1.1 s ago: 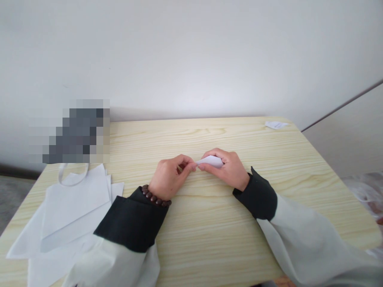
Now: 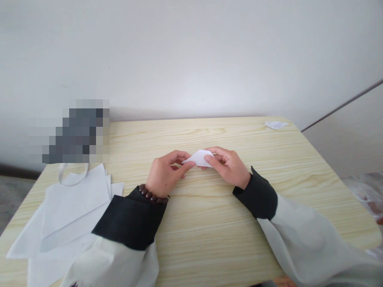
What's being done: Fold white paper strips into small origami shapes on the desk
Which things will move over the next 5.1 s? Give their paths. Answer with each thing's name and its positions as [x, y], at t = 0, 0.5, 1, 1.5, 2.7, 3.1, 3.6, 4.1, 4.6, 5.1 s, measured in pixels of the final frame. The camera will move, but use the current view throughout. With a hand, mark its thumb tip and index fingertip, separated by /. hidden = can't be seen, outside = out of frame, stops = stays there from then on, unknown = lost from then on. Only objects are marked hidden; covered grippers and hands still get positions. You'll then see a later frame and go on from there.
small folded white paper: [200, 159] [201, 159] [206, 161] [207, 161] [207, 162] [210, 161] [211, 161] [208, 162] stops
left hand: [197, 163]/[192, 159] [193, 158]/[191, 157] [200, 169]/[197, 161] [196, 161]/[195, 160] [193, 156]/[194, 161] [197, 163]/[198, 169] [196, 165]/[196, 168] stops
right hand: [205, 158]/[201, 155] [204, 160]/[201, 156] [200, 166]/[199, 159] [200, 166]/[200, 160] [202, 167]/[201, 161] [201, 166]/[202, 162] [200, 166]/[202, 164] stops

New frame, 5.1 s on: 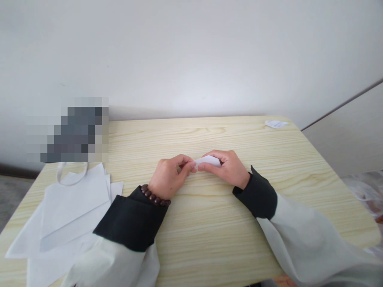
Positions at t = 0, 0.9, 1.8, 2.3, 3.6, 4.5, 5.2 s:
small folded white paper: [207, 160] [199, 157] [202, 163] [199, 168] [197, 165] [195, 164] [198, 167]
left hand: [196, 163]/[194, 169] [196, 162]/[195, 149] [199, 166]/[202, 150] [193, 164]/[198, 154] [195, 163]/[196, 151] [189, 161]/[197, 150] [194, 159]/[196, 156]
right hand: [200, 167]/[201, 165] [203, 162]/[203, 152] [205, 161]/[204, 161] [203, 164]/[204, 167] [205, 165]/[201, 159] [209, 165]/[197, 168] [209, 164]/[200, 160]

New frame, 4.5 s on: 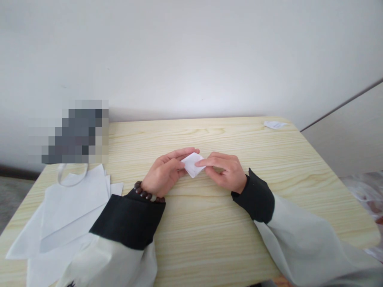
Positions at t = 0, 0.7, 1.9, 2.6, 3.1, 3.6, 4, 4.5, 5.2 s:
left hand: [187, 162]/[196, 151] [192, 160]/[195, 157] [193, 161]/[193, 160] [195, 161]/[192, 159] [194, 160]/[193, 157] [194, 160]/[194, 158] [194, 159]/[195, 157] [193, 159]/[194, 156] [194, 157]/[192, 154]
right hand: [207, 166]/[196, 168] [208, 165]/[199, 161] [206, 167]/[196, 164] [206, 162]/[200, 159] [202, 164]/[200, 158] [203, 162]/[199, 162] [203, 161]/[199, 160] [203, 160]/[201, 160] [204, 157]/[204, 157]

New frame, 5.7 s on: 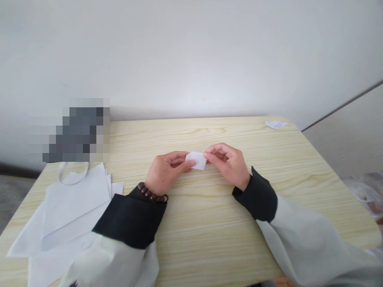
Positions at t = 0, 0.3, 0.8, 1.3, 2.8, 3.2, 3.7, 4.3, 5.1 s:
small folded white paper: [197, 160] [196, 163] [196, 163] [193, 159] [197, 167] [197, 167] [193, 161] [195, 164] [194, 168]
left hand: [198, 161]/[194, 156] [197, 163]/[196, 162] [195, 162]/[190, 162] [200, 168]/[195, 166] [194, 175]/[193, 165] [193, 173]/[191, 165] [186, 163]/[190, 158] [188, 164]/[194, 164] [190, 163]/[189, 167]
right hand: [205, 156]/[207, 155] [203, 158]/[202, 157] [203, 159]/[201, 157] [201, 162]/[203, 159] [202, 160]/[202, 161] [205, 163]/[201, 163] [204, 168]/[198, 161] [203, 165]/[198, 163] [199, 162]/[206, 168]

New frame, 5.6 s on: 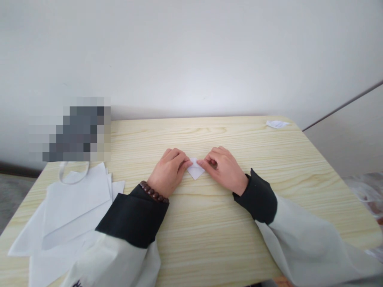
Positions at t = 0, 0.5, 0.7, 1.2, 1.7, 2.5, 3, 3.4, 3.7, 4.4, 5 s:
small folded white paper: [195, 168] [195, 168] [195, 169] [194, 168] [194, 168] [195, 167] [196, 165] [197, 166] [196, 170] [198, 155] [197, 162]
left hand: [190, 161]/[190, 166] [190, 161]/[188, 163] [189, 161]/[186, 164] [189, 162]/[186, 157] [194, 166]/[192, 159] [195, 161]/[192, 158] [196, 163]/[194, 162] [196, 163]/[194, 165] [198, 165]/[197, 166] [193, 154]/[196, 160] [195, 164]/[198, 161]
right hand: [198, 162]/[208, 168] [197, 162]/[207, 168] [196, 162]/[207, 168] [196, 167]/[208, 168] [198, 164]/[208, 165] [202, 166]/[204, 169] [204, 163]/[208, 169] [205, 165]/[207, 170] [202, 168]/[208, 173] [208, 160]/[205, 157] [206, 161]/[204, 160]

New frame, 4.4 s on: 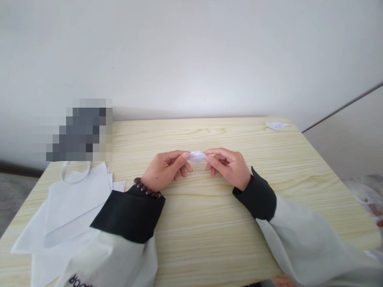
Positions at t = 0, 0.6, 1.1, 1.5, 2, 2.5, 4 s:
small folded white paper: [197, 155] [197, 162] [196, 170] [196, 172] [197, 172] [198, 169] [197, 174]
left hand: [192, 154]/[195, 160] [194, 164]/[197, 161] [193, 167]/[192, 167] [189, 170]/[195, 170] [189, 168]/[191, 169] [191, 169]/[196, 168] [196, 170]/[195, 171]
right hand: [207, 160]/[204, 157] [205, 161]/[203, 161] [202, 167]/[199, 163] [205, 172]/[196, 171] [203, 170]/[200, 166] [206, 163]/[199, 163] [209, 169]/[207, 169]

